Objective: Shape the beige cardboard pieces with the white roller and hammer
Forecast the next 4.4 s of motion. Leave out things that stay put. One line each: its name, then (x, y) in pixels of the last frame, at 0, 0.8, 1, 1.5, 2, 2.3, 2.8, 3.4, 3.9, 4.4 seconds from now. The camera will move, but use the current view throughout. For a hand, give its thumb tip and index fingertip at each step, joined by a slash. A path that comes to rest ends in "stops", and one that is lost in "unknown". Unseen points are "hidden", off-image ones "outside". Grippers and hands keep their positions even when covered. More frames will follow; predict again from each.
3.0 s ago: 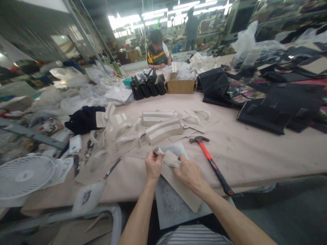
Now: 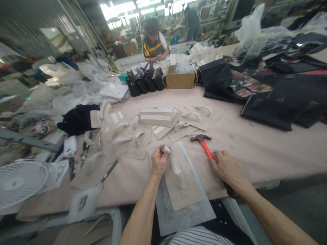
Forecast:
red and black claw hammer: (209, 156) (185, 152) (210, 114) (203, 141) (215, 162) (215, 162) (215, 162) (211, 159) (211, 156) (232, 115)
white roller tool: (165, 149) (170, 153) (169, 150) (169, 150) (169, 151) (146, 138) (166, 150) (168, 152) (170, 155) (171, 154)
beige cardboard piece with handle: (181, 178) (181, 178) (181, 178) (181, 178) (181, 181) (180, 182) (183, 190) (184, 186) stops
left hand: (169, 150)/(168, 148) (170, 154)/(172, 152) (170, 154)/(173, 150) (171, 154)/(172, 150) (172, 152)/(172, 149) (155, 140)/(151, 137) (171, 151)/(170, 149) (172, 154)/(171, 151) (172, 158)/(174, 154) (173, 158)/(175, 155)
right hand: (211, 157)/(213, 157) (190, 153)/(193, 156) (200, 137)/(200, 141) (203, 148)/(205, 152) (184, 178)/(173, 174) (182, 167)/(179, 166) (171, 168)/(177, 161) (207, 160)/(210, 155) (204, 152)/(207, 158) (212, 136)/(213, 143)

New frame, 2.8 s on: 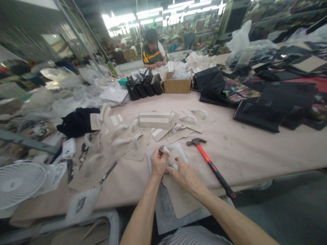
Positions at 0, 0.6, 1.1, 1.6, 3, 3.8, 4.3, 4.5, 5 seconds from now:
red and black claw hammer: (208, 162) (206, 158) (205, 154) (219, 115) (202, 159) stops
white roller tool: (164, 150) (166, 152) (168, 155) (169, 154) hidden hidden (155, 152) (150, 153) (168, 149)
beige cardboard piece with handle: (180, 188) (181, 184) (181, 184) (181, 184) hidden outside hidden hidden hidden
beige cardboard piece with handle: (137, 145) (137, 145) (137, 145) (137, 145) (137, 145) (137, 145) (163, 162) (179, 173) (179, 180)
left hand: (169, 151)/(168, 150) (170, 154)/(169, 151) (170, 157)/(172, 154) (170, 157)/(173, 155) (164, 151)/(165, 149) unknown
right hand: (169, 167)/(174, 160) (202, 159)/(206, 155) (199, 151)/(202, 156) (204, 134)/(205, 140) unknown

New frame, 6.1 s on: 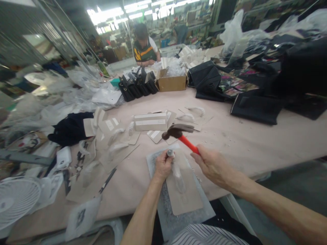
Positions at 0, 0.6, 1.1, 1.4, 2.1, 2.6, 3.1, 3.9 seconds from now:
red and black claw hammer: (194, 149) (193, 158) (209, 158) (209, 158) (209, 158) (206, 158) (195, 149) (195, 151)
white roller tool: (171, 154) (171, 156) (171, 155) (157, 149) (164, 152) (165, 151) (168, 153) (169, 154)
left hand: (172, 157)/(174, 154) (173, 158)/(174, 157) (173, 158)/(174, 153) (162, 149)/(159, 148) (168, 153)/(167, 151) (168, 154)/(168, 151) (169, 156)/(170, 152) (170, 157)/(172, 152)
right hand: (194, 154)/(198, 159) (195, 162)/(198, 166) (194, 166)/(184, 157) (179, 176)/(176, 176) (175, 165)/(177, 161) (205, 159)/(205, 160) (193, 155)/(195, 159) (198, 156)/(200, 158)

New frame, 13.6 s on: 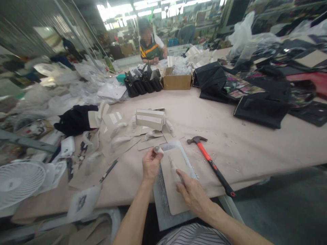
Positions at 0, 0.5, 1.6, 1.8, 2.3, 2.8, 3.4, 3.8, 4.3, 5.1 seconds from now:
red and black claw hammer: (211, 161) (207, 158) (201, 140) (202, 146) (204, 153) (210, 158) (210, 158) (210, 158) (210, 158) (207, 155)
white roller tool: (158, 150) (165, 151) (170, 153) (170, 153) (169, 153) (151, 152) (135, 159) (159, 149) (163, 150) (167, 155)
beige cardboard piece with handle: (178, 180) (181, 182) (181, 182) (181, 182) (181, 182) (178, 175) (173, 167) (177, 181) stops
left hand: (163, 152)/(160, 148) (169, 152)/(168, 149) (171, 156)/(174, 152) (171, 156)/(174, 152) (172, 157)/(173, 153) (156, 151)/(154, 150) (142, 158)/(140, 157) (164, 151)/(162, 149) (167, 151)/(166, 149) (169, 156)/(170, 153)
right hand: (179, 184)/(176, 172) (202, 163)/(203, 158) (202, 146)/(208, 151) (205, 149)/(207, 155) (200, 159)/(202, 156) unknown

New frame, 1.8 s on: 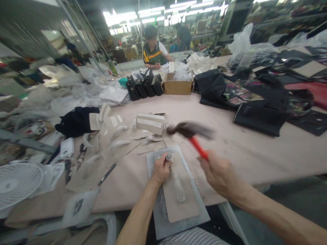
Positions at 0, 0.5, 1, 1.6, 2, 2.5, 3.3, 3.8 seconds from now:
red and black claw hammer: (201, 152) (204, 158) (209, 164) (209, 164) (209, 164) (209, 164) (207, 160) (186, 159)
white roller tool: (169, 158) (169, 158) (151, 155) (135, 163) (158, 153) (163, 154) (166, 159) (166, 156)
beige cardboard piece with handle: (180, 189) (180, 189) (177, 181) (172, 172) (176, 186) stops
left hand: (171, 161)/(173, 157) (172, 161)/(172, 158) (156, 155)/(154, 154) (141, 162)/(139, 160) (163, 155)/(162, 154) (167, 155)/(165, 154) (168, 161)/(170, 158) (168, 160)/(169, 157)
right hand: (204, 155)/(207, 161) (200, 165)/(202, 161) unknown

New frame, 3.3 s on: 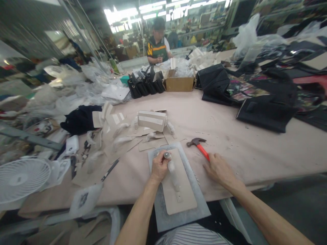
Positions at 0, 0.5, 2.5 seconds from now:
red and black claw hammer: (208, 157) (186, 155) (204, 150)
white roller tool: (167, 156) (167, 153) (158, 152)
left hand: (169, 157)/(170, 155) (169, 157)/(170, 154) (162, 153)/(161, 151)
right hand: (206, 162)/(207, 158) (190, 161)/(191, 164) unknown

